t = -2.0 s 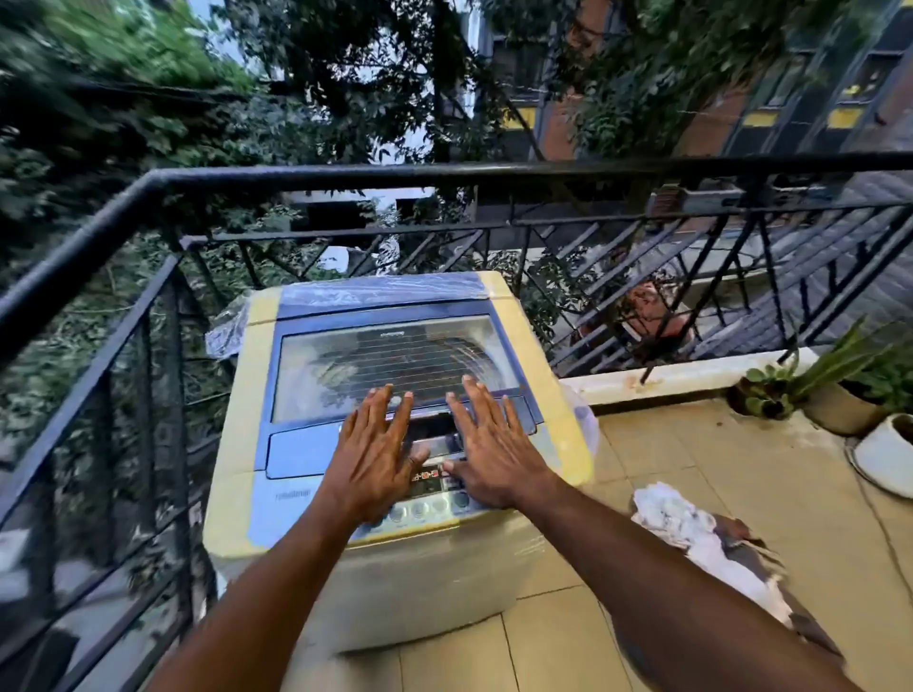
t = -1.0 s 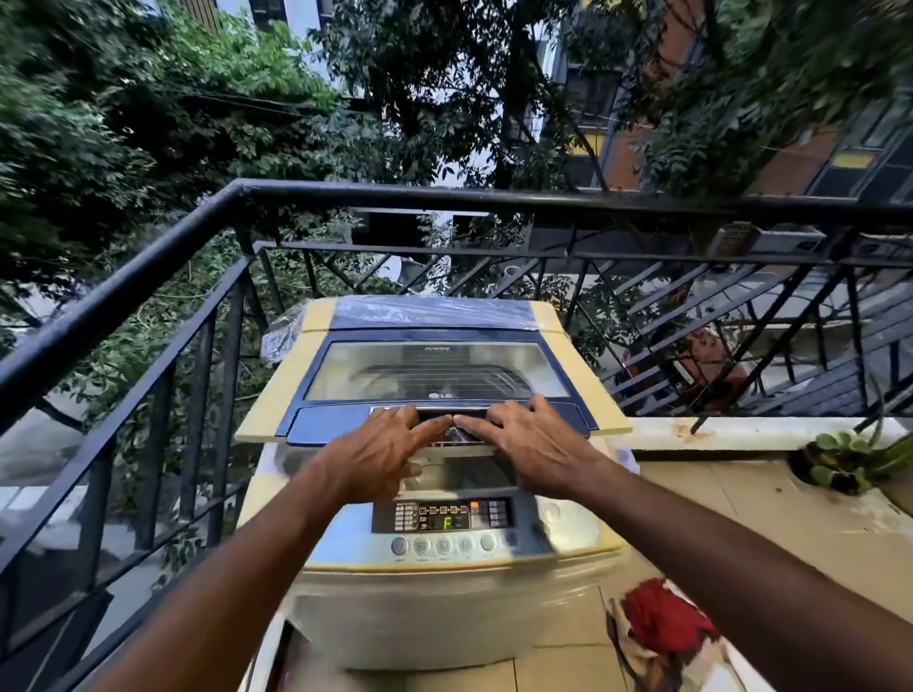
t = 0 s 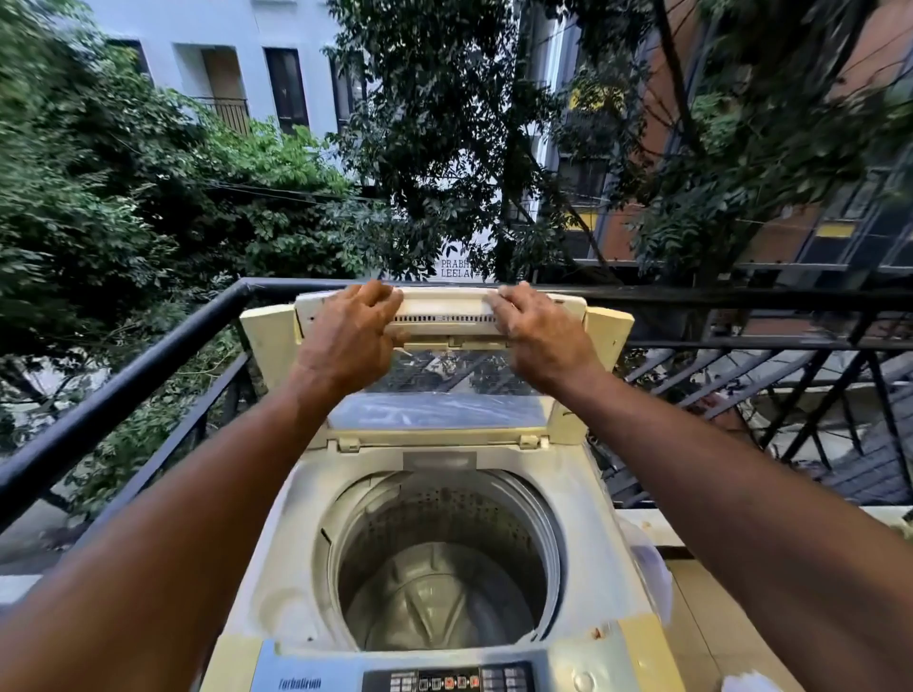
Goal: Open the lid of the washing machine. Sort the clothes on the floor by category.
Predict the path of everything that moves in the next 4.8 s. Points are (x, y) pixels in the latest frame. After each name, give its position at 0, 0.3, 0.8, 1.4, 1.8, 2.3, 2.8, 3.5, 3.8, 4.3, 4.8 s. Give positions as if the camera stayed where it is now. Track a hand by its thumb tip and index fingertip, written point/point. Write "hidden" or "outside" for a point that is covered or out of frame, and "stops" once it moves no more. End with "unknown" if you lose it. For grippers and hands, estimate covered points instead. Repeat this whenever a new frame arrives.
white garment with grey marks: (749, 683) (749, 683) (749, 683) (749, 683) (749, 683) (749, 683) (749, 683) (749, 683) (749, 683) (749, 683) outside
left hand: (405, 327)/(397, 297) (399, 354)/(401, 273) (404, 363)/(400, 269) (398, 376)/(408, 285) (434, 412)/(447, 323) (615, 492)/(650, 415) outside outside outside outside outside
right hand: (508, 320)/(495, 291) (480, 345)/(490, 276) (483, 370)/(492, 276) (494, 384)/(505, 287) (518, 410)/(528, 317) (710, 530)/(737, 420) outside outside outside outside outside

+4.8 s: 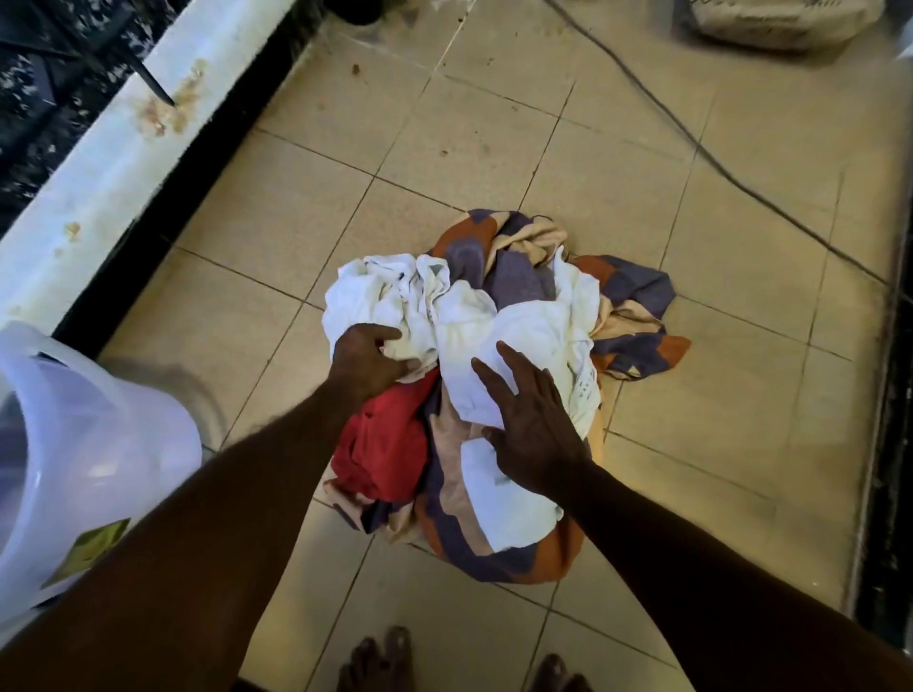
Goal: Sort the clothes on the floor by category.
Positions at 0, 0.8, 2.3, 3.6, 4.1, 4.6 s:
white garment with grey marks: (378, 302) (521, 111) (759, 493) stops
red garment: (382, 442) (382, 442) (382, 442) hidden (340, 308) (400, 313)
left hand: (417, 365)/(391, 336) (388, 375)/(351, 347) (533, 451)/(532, 427) unknown
right hand: (483, 427)/(480, 356) (597, 89)/(484, 66) (814, 564)/(800, 577) unknown

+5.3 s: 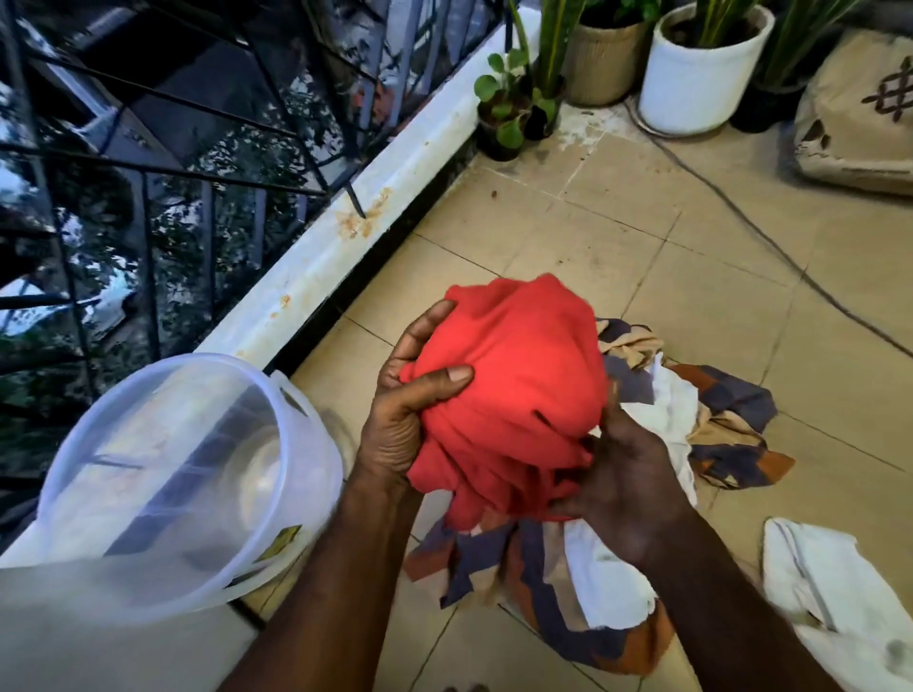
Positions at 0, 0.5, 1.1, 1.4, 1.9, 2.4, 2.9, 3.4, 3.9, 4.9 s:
large white garment: (649, 442) (649, 442) (649, 442) (637, 465) (894, 519) outside outside outside outside outside
white garment with black label: (501, 389) (501, 389) (501, 389) (501, 389) (501, 389) (501, 389) (501, 389) (501, 389) (501, 389) (531, 390)
red garment: (506, 397) (385, 293) (393, 347) stops
left hand: (478, 385)/(464, 312) (339, 280)/(302, 283) (477, 434)/(468, 414) (562, 504)/(553, 470) (695, 542)/(624, 414) outside (832, 496)/(822, 436) outside (686, 547)/(690, 524) (561, 407)/(565, 387)
right hand: (586, 380)/(542, 373) (372, 258)/(365, 260) (567, 472)/(614, 426) (595, 511)/(613, 473) (854, 473)/(844, 427) outside outside outside outside (700, 539)/(705, 513)

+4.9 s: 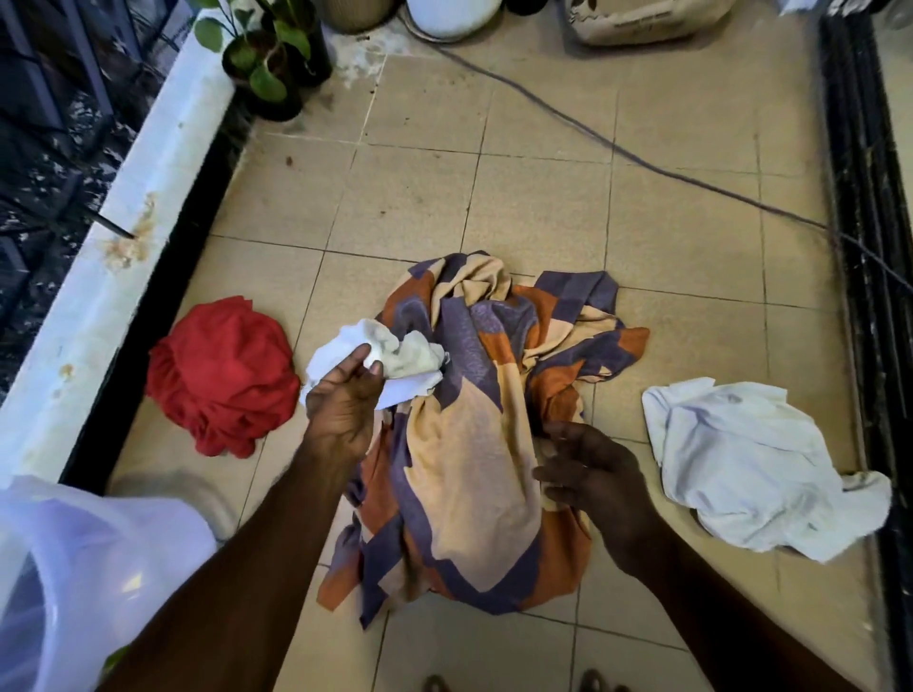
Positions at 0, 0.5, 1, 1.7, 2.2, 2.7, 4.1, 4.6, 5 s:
white garment with black label: (374, 364) (410, 377) (486, 404) (668, 420) (841, 487) (797, 458) stops
orange, purple and beige patterned sheet: (471, 435) (471, 435) (471, 435) (471, 435) (471, 435) (471, 435) (394, 458) (57, 396) outside

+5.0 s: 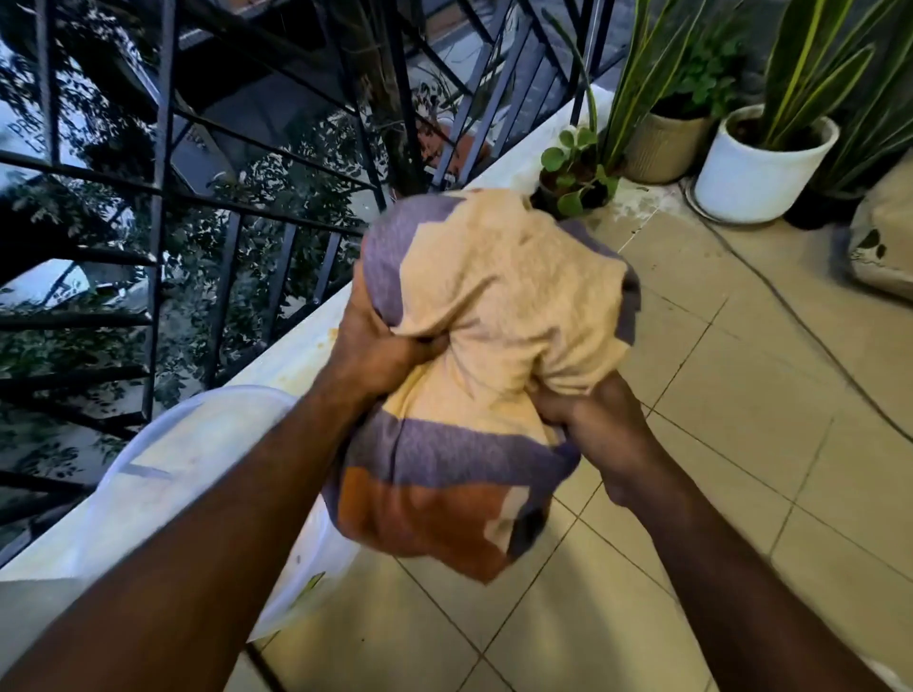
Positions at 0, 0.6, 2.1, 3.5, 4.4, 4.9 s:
orange, purple and beige patterned sheet: (478, 371) (422, 372) (418, 404) (418, 404) (444, 401) (474, 420)
left hand: (451, 346)/(395, 264) (392, 367)/(323, 313) outside (513, 478)/(466, 436) (467, 422)/(469, 412) unknown
right hand: (517, 390)/(537, 366) (479, 396)/(511, 375) outside (617, 483)/(668, 426) (451, 395)/(471, 369) unknown

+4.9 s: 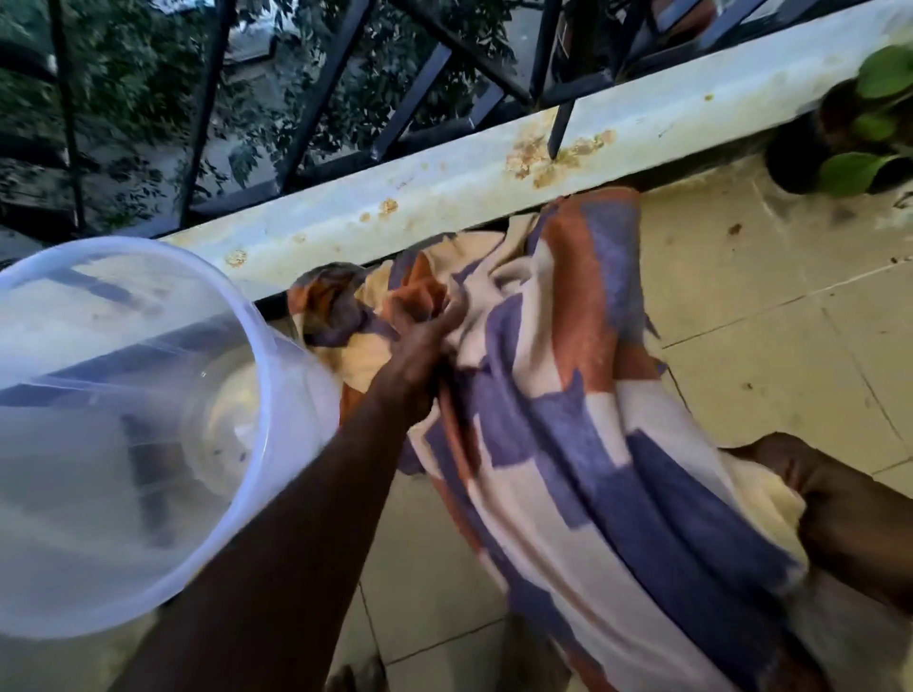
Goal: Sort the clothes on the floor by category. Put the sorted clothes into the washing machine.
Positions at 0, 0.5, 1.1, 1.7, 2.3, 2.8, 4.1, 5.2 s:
red garment: hidden (465, 284) (465, 284) (465, 284) (495, 328) (594, 381) hidden hidden
orange, purple and beige patterned sheet: (511, 373) (536, 419) (529, 436) (516, 441) (514, 454) (547, 483) hidden outside

